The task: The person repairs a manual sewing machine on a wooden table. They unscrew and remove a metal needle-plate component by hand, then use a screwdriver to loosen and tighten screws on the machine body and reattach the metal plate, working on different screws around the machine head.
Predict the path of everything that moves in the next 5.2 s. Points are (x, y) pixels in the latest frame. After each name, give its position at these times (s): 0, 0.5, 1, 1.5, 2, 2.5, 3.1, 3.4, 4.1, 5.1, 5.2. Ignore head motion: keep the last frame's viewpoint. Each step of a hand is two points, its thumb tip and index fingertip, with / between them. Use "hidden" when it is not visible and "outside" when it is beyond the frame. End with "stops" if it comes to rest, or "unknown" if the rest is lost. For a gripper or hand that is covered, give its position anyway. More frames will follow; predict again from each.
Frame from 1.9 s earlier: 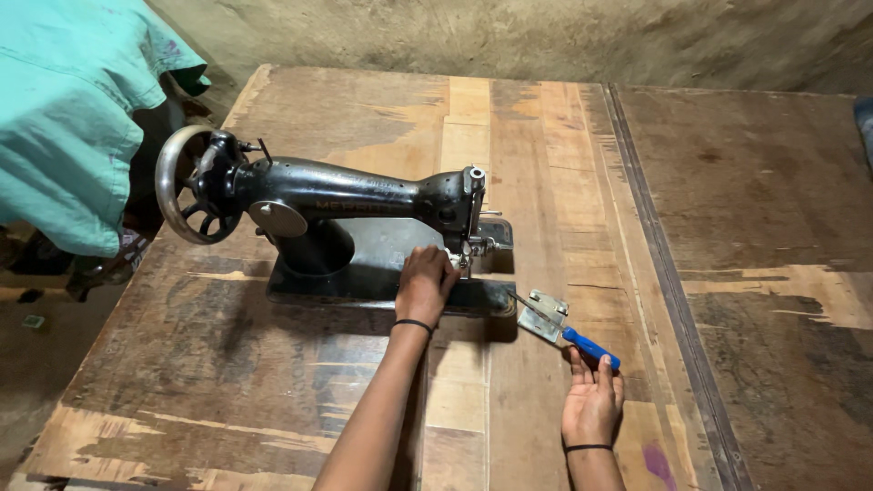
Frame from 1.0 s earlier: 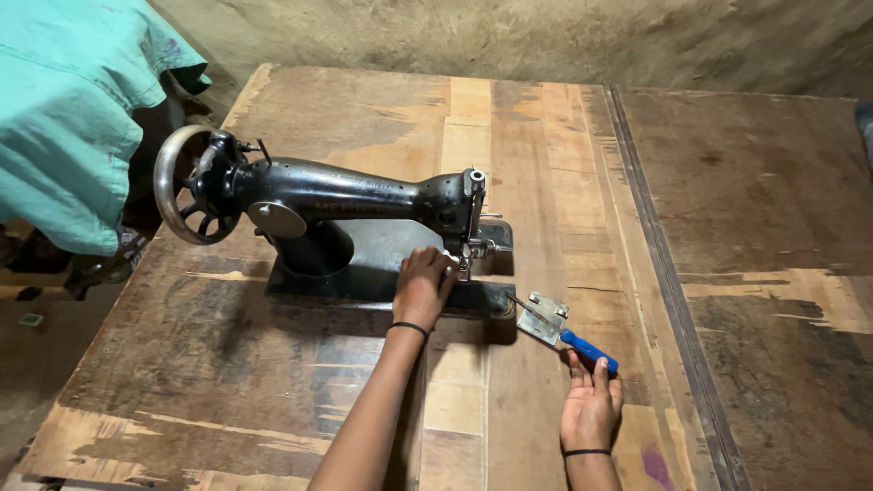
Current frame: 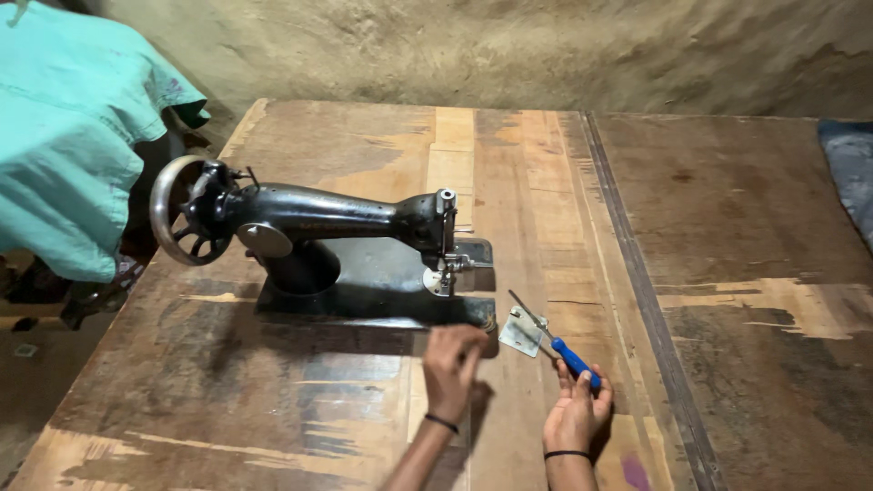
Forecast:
blue-handled screwdriver: (558, 344) (577, 341) (573, 342) (575, 343) (579, 347) (582, 343) (587, 339) (589, 339) (586, 333) (520, 247) (511, 247)
square metal slide plate: (522, 333) (522, 327) (519, 330) (535, 306) (548, 280) stops
left hand: (476, 347)/(478, 341) (530, 348)/(528, 343) (523, 362)/(515, 341) (554, 376)/(530, 330) (564, 346)/(542, 302) (556, 367)/(535, 320) (453, 328)/(471, 341) (433, 320)/(436, 337) (422, 327)/(433, 340) (433, 285)/(438, 281) (439, 273)/(443, 270)
right hand: (589, 375)/(597, 369) (579, 371)/(596, 372) (576, 371)/(591, 369) (581, 373)/(593, 373) (586, 375)/(599, 373) (592, 371)/(604, 367) (596, 364)/(608, 362) (596, 365)/(608, 362) (594, 357)/(607, 356) (552, 226)/(555, 230) (539, 222)/(544, 229)

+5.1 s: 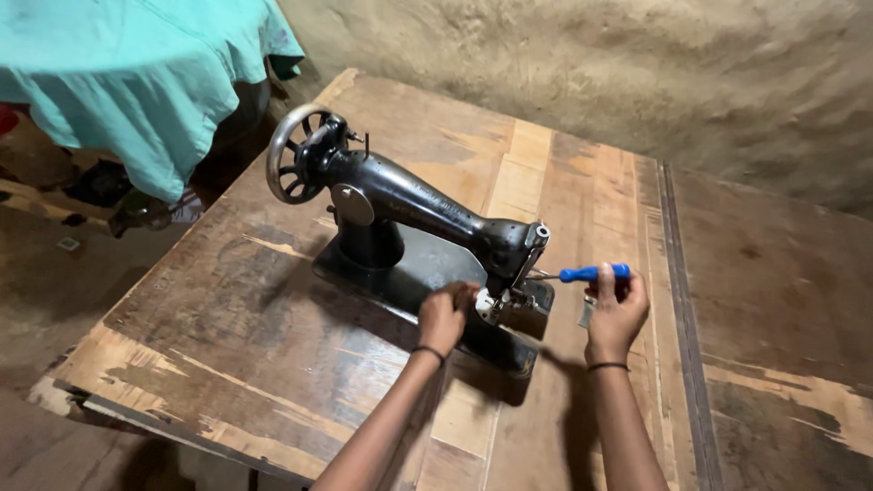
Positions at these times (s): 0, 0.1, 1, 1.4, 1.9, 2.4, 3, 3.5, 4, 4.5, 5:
blue-handled screwdriver: (567, 276) (559, 273) (564, 229) (576, 228) (580, 232) (577, 246) (569, 247) (571, 236) (573, 235) stops
left hand: (470, 289)/(475, 286) (479, 278)/(483, 276) (500, 282)/(500, 279) (506, 282)/(504, 280) (508, 285)/(508, 281) (499, 290)/(502, 288) (503, 296)/(492, 295) (492, 282)/(492, 276) (501, 289)/(498, 285) stops
right hand: (607, 264)/(607, 269) (595, 257)/(597, 265) (546, 219)/(572, 234) (564, 220)/(578, 228) (575, 230)/(581, 232) (568, 242)/(581, 250) (561, 253)/(568, 245) (566, 250)/(565, 229) (570, 239)/(566, 230) (571, 241)/(574, 225) (563, 231)/(576, 211)

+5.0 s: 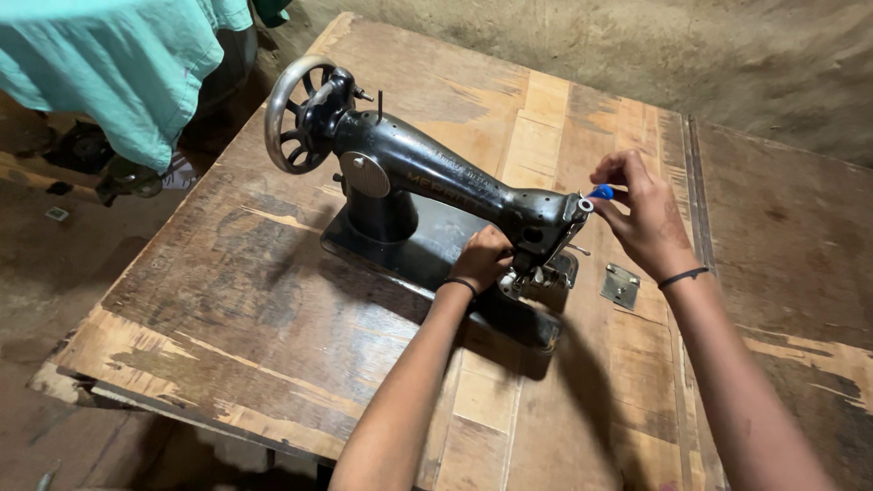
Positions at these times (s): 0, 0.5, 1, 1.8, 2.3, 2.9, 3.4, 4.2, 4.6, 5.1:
blue-handled screwdriver: (597, 195) (597, 188) (597, 212) (604, 215) (630, 229) (645, 227) (641, 228) (625, 229) (603, 232) (577, 244)
left hand: (513, 257)/(510, 253) (512, 259)/(506, 251) (511, 248)/(504, 245) (515, 252)/(518, 249) (533, 253)/(540, 246) (538, 260)/(546, 250) (539, 262)/(544, 251) (531, 265)/(535, 255) (518, 268)/(527, 261) (509, 268)/(509, 262)
right hand: (587, 197)/(602, 175) (584, 192)/(591, 181) (602, 194)/(608, 183) (592, 223)/(601, 201) (614, 239)/(625, 231) (621, 225)/(640, 233) (618, 225)/(634, 225) (604, 235)/(621, 218) (592, 243)/(610, 221) (585, 248)/(604, 226)

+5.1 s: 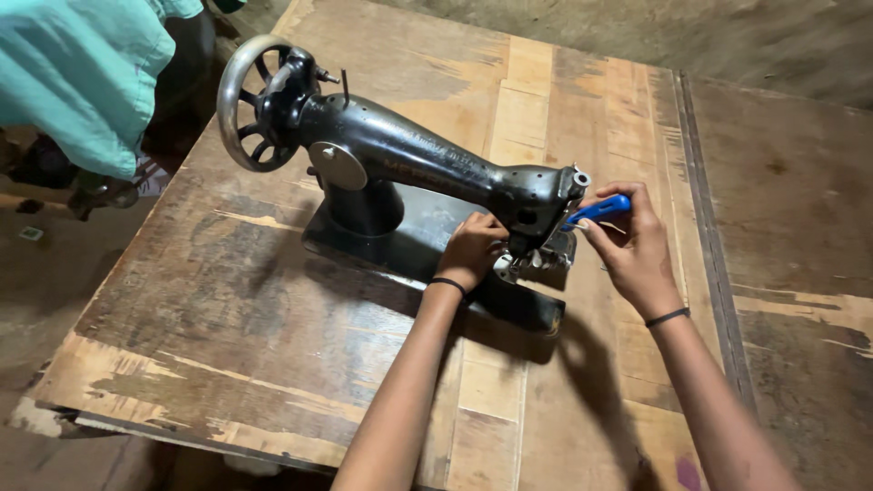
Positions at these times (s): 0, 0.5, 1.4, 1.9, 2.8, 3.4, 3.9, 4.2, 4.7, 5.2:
blue-handled screwdriver: (574, 218) (572, 199) (553, 215) (547, 217) (545, 221) (555, 211) (567, 202) (566, 217) (583, 230) (588, 250)
left hand: (505, 248)/(504, 243) (493, 246)/(493, 242) (488, 244)/(493, 231) (486, 245)/(488, 230) (484, 246)/(486, 233) (466, 240)/(476, 237) (484, 244)/(489, 237) (488, 250)/(490, 245) (490, 253)/(493, 247) (488, 250)/(494, 240)
right hand: (583, 222)/(601, 197) (561, 205)/(573, 180) (561, 205)/(581, 182) (553, 202)/(574, 195) (553, 207)/(584, 180) (562, 203)/(585, 162) (563, 208)/(577, 164) (579, 211)/(603, 174) (597, 229)/(631, 198) (602, 255)/(644, 235)

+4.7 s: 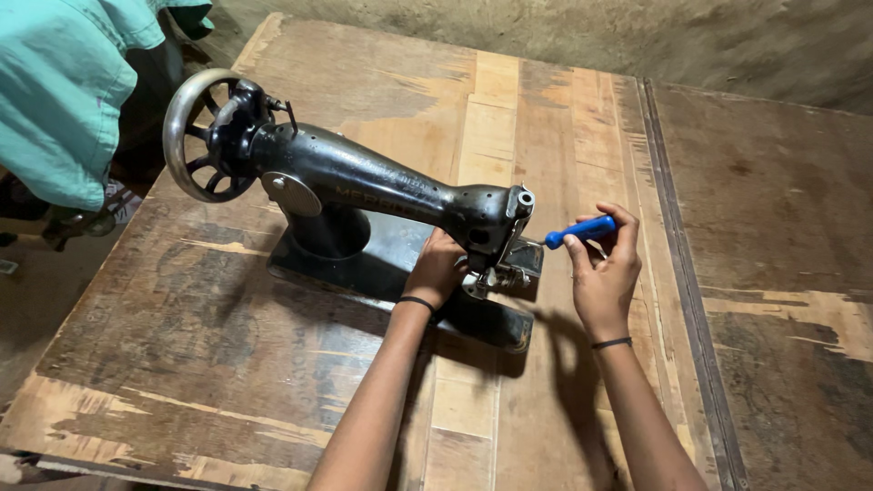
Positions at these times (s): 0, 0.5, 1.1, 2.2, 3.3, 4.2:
blue-handled screwdriver: (554, 240) (561, 259) (572, 272) (586, 272) (549, 302) (532, 303)
left hand: (468, 266)/(470, 259) (466, 263)/(471, 252) (481, 259)/(479, 251) (505, 261)/(501, 253) (482, 263)/(480, 255) (459, 265)/(464, 249)
right hand: (567, 238)/(597, 207) (575, 263)/(614, 242) (590, 282)/(626, 269) (604, 283)/(637, 271) (561, 324)/(579, 321) (543, 324)/(561, 323)

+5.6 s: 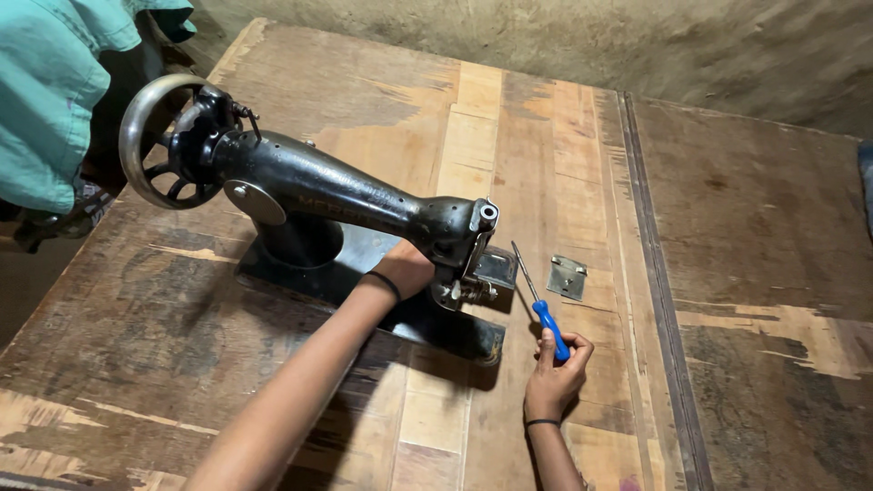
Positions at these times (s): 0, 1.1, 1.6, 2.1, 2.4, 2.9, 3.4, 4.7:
left hand: (433, 261)/(441, 255) (436, 266)/(443, 263) (434, 268)/(441, 257) (431, 266)/(439, 254) (424, 271)/(420, 271) (441, 260)/(446, 255) stops

